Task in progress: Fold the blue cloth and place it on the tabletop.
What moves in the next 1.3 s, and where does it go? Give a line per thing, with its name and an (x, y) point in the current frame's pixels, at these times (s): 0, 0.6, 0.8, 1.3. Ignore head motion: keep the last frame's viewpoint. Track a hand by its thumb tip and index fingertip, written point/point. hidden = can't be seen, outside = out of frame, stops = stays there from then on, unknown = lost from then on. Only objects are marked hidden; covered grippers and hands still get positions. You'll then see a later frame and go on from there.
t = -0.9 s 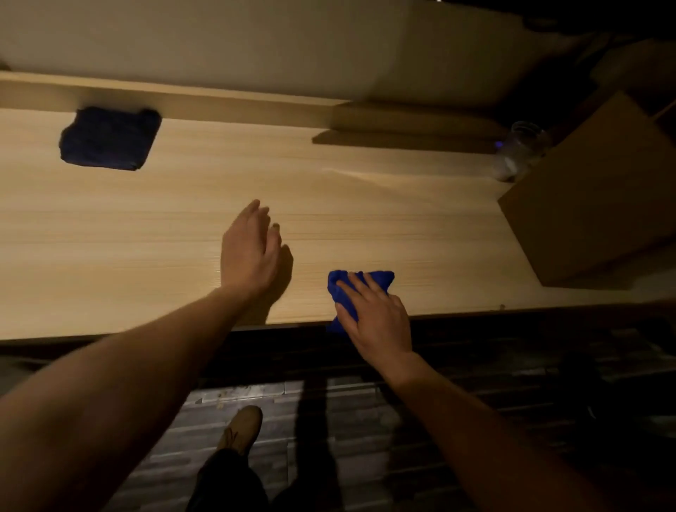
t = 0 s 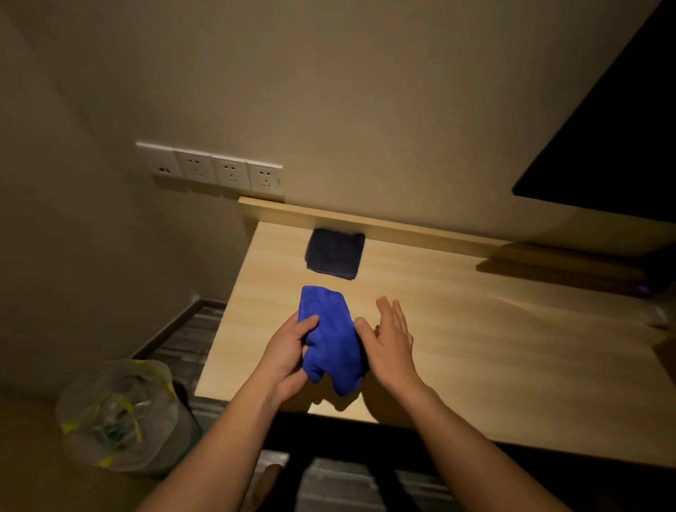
bright blue cloth: (332, 338) (275, 256) (279, 244) (280, 246)
left hand: (318, 321)/(327, 308) (263, 239)/(267, 236) (262, 229)/(253, 222) (280, 251)/(274, 229)
right hand: (358, 316)/(369, 302) (291, 240)/(293, 242) (290, 233)/(307, 235) (283, 252)/(295, 233)

